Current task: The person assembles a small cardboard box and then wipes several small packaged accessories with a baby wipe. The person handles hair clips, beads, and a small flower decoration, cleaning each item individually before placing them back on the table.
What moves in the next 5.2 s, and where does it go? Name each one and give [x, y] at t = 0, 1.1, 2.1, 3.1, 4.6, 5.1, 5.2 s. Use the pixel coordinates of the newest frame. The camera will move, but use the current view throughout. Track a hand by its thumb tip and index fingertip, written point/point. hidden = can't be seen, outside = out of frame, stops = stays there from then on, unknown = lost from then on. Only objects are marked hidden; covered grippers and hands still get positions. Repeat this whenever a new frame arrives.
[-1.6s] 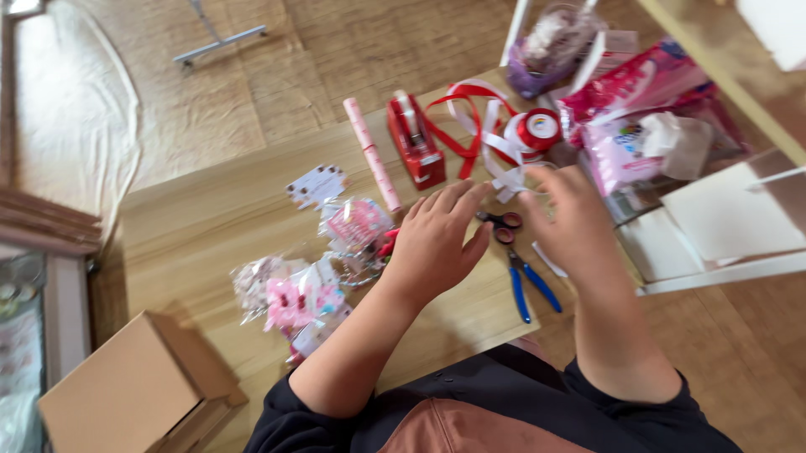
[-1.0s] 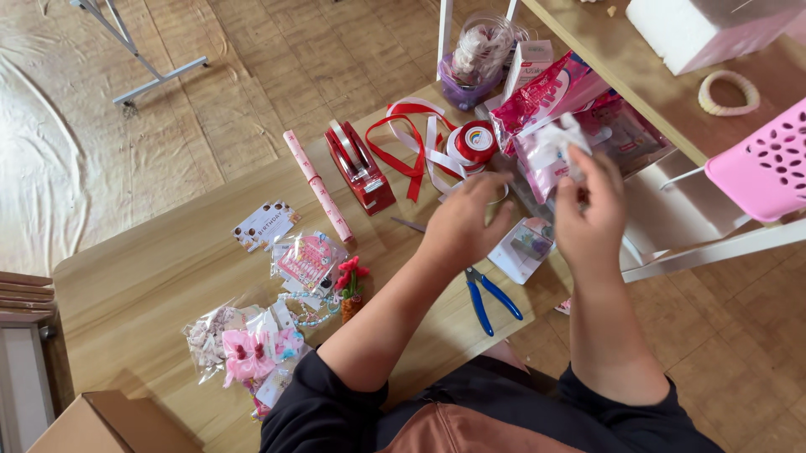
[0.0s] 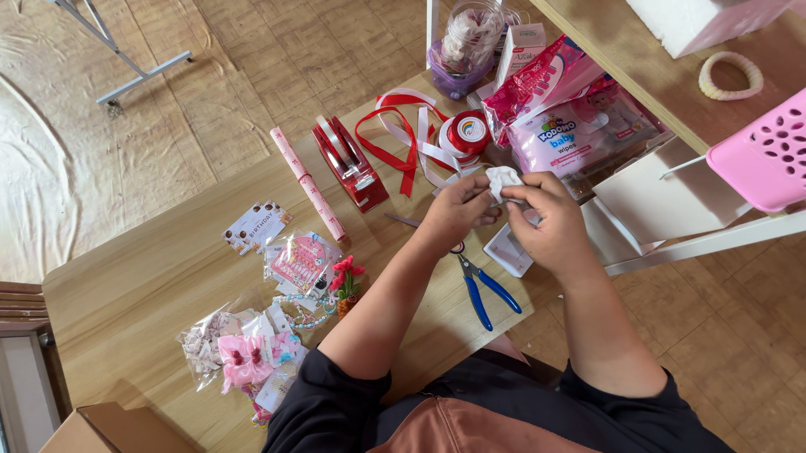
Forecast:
crumpled white wipe: [502, 181] [558, 257] [546, 297] hidden hidden hidden hidden
pink baby wipes pack: [581, 136] [581, 136] [558, 160] [431, 181] [478, 165] [461, 175] [459, 175]
left hand: [492, 193]/[497, 181] [506, 209]/[506, 192] [528, 175]/[522, 168] [409, 224]/[383, 191] [460, 186]/[443, 163] [440, 209]/[425, 173] [438, 209]/[422, 176]
right hand: [507, 209]/[505, 192] [563, 265]/[552, 250] [543, 283]/[555, 289] [454, 190]/[461, 182] [538, 156]/[544, 139] [497, 158]/[523, 134] [510, 149]/[526, 132]

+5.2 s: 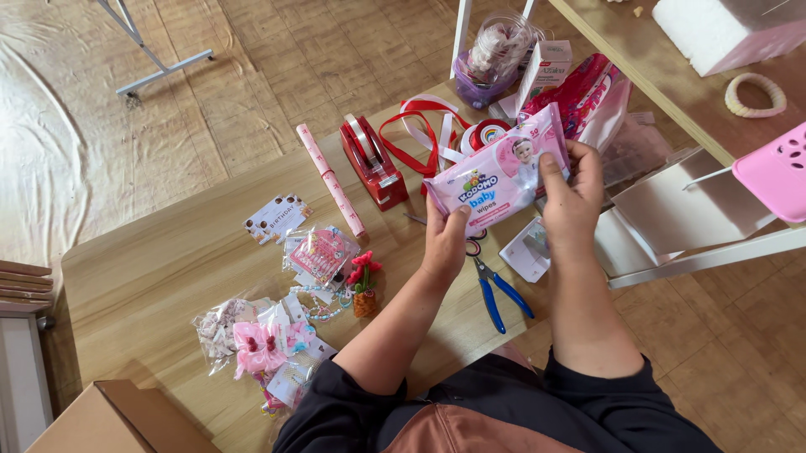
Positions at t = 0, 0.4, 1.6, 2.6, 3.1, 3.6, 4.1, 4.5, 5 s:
pink baby wipes pack: [497, 175] [502, 142] [607, 143] [482, 229] [482, 229] [482, 229] hidden hidden hidden
white baby wipe sheet: hidden hidden [481, 214] [355, 262] [379, 213] [301, 206] [300, 197] [303, 216] [328, 282]
pink hair clip packet: [321, 255] [321, 255] [321, 255] [321, 255] [325, 241] [245, 229] [251, 217] [260, 219] [270, 249]
left hand: [465, 209]/[448, 177] [484, 170]/[458, 152] [576, 168]/[573, 159] [306, 281]/[329, 255] [330, 245]/[311, 231] [251, 246]/[251, 227] [258, 243]/[255, 226] [272, 249]/[269, 234] [277, 268]/[273, 250]
right hand: [542, 153]/[559, 137] [561, 161]/[575, 139] [526, 236]/[539, 227] [352, 257]/[341, 237] [390, 206]/[376, 193] [298, 219]/[291, 203] [298, 169]/[293, 182] [287, 192]/[285, 194] [308, 226]/[303, 222]

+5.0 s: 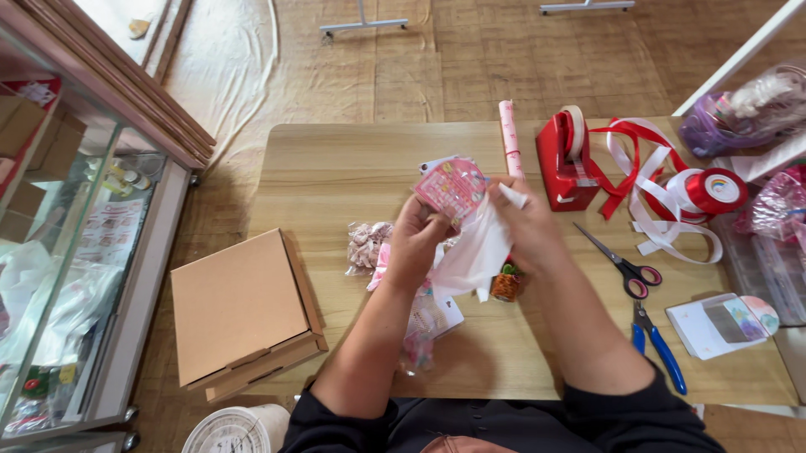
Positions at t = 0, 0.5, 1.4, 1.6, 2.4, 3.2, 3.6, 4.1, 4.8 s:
white baby wipe sheet: [481, 245] [503, 233] [490, 242] [485, 242] [481, 237] [475, 243] [474, 231] [475, 238] [497, 236]
pink hair clip packet: [451, 190] [462, 194] [459, 201] [453, 200] [453, 220] [445, 209] [453, 195] [468, 187] [481, 220]
left hand: [450, 209]/[449, 192] [457, 215]/[455, 188] [458, 217]/[460, 201] [453, 217]/[454, 200] [463, 219]/[466, 215] [436, 206]/[446, 198] [438, 204]/[446, 209] [450, 197]/[456, 208] [475, 215]/[473, 218]
right hand: [494, 185]/[485, 181] [541, 205]/[536, 184] [509, 209]/[490, 190] [506, 216]/[520, 200] [482, 215]/[475, 209] [476, 219]/[466, 216] [475, 220]/[461, 220] [478, 219]/[465, 209] [522, 198]/[513, 193]

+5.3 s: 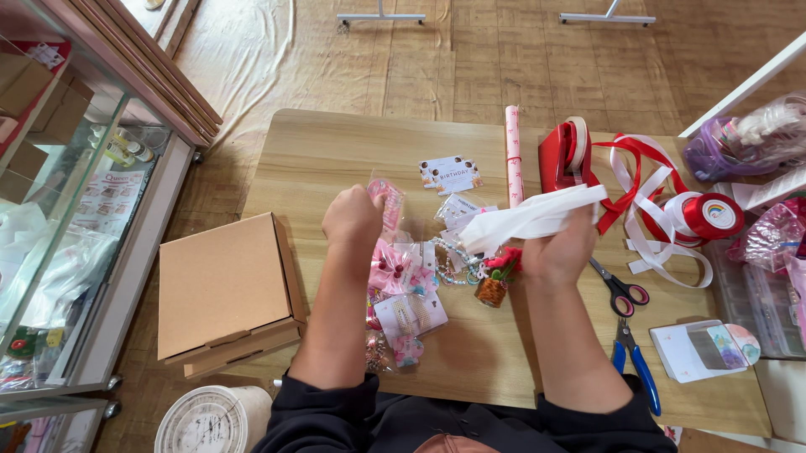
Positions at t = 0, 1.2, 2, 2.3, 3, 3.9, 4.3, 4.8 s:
white baby wipe sheet: [529, 218] [546, 218] [505, 231] [501, 229] [490, 232] [480, 250] [493, 247] [492, 250]
black hair clip on white card: [458, 214] [457, 214] [476, 229] [473, 225] [463, 218] [450, 222] [447, 226] [470, 251]
left hand: [383, 197]/[362, 201] [454, 226]/[439, 197] [483, 217]/[483, 215] [479, 214]/[478, 212] [465, 208]/[463, 203] [429, 205]/[440, 192] [423, 199]/[467, 190] [458, 209]/[501, 214]
right hand: [587, 196]/[575, 189] [618, 197]/[600, 188] [513, 206]/[500, 205] [505, 208]/[495, 204] [496, 215]/[489, 202] [494, 230]/[476, 228] [516, 233]/[511, 198] [500, 208]/[514, 169]

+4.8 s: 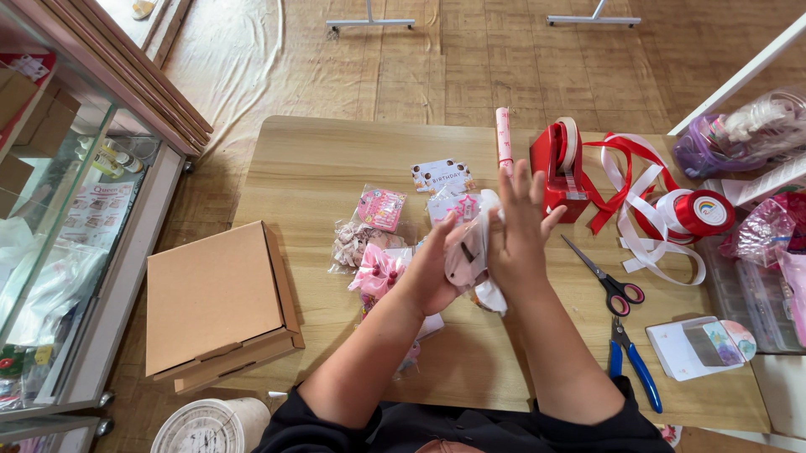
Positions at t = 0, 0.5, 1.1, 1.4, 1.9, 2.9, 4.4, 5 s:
white baby wipe sheet: [486, 252] [480, 264] [491, 245] [463, 210] [454, 232] [524, 239] [472, 242] [482, 223]
black hair clip on white card: [465, 253] [438, 233] [474, 249] [461, 233] [440, 205] [400, 204] [392, 198] [392, 198]
pink star clips packet: [458, 208] [458, 208] [458, 208] [458, 208] [458, 208] [458, 208] [436, 238] [449, 262]
left hand: [451, 211]/[495, 216] [419, 206]/[438, 200] [465, 235]/[491, 229] [435, 216]/[477, 210] [401, 214]/[443, 201] [393, 196]/[346, 176] [449, 238]/[459, 234] [459, 248]/[475, 245]
right hand: [493, 209]/[506, 170] [499, 230]/[474, 217] [485, 217]/[514, 204] [456, 242]/[453, 213] [448, 262]/[435, 252] [571, 208]/[557, 198] [492, 216]/[478, 220] [504, 212]/[491, 211]

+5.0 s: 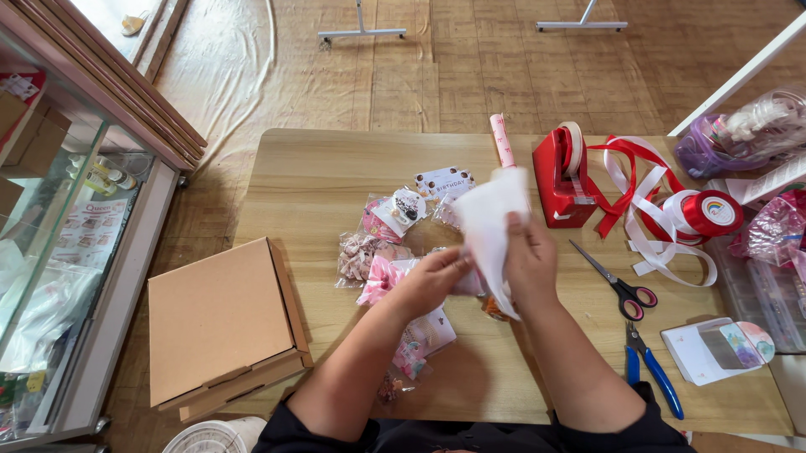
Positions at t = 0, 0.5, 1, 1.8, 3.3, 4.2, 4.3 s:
white baby wipe sheet: [491, 229] [438, 233] [507, 216] [543, 210] [463, 247] [458, 250] [453, 250]
pink star clips packet: [463, 271] [453, 207] [455, 227] [379, 207] stops
beaded hair clips on white card: [448, 211] [448, 211] [448, 211] [448, 211] hidden [434, 245] [430, 245]
left hand: [469, 255]/[485, 252] [415, 219]/[443, 207] [433, 223]/[445, 223] [450, 231]/[436, 199] [449, 251]/[462, 234] [456, 253]/[460, 247] [453, 249]/[459, 248]
right hand: [514, 217]/[500, 217] [447, 264]/[429, 232] [521, 214]/[507, 202] [557, 213]/[559, 187] [459, 257]/[467, 229] [469, 256]/[468, 218] [466, 257]/[466, 221]

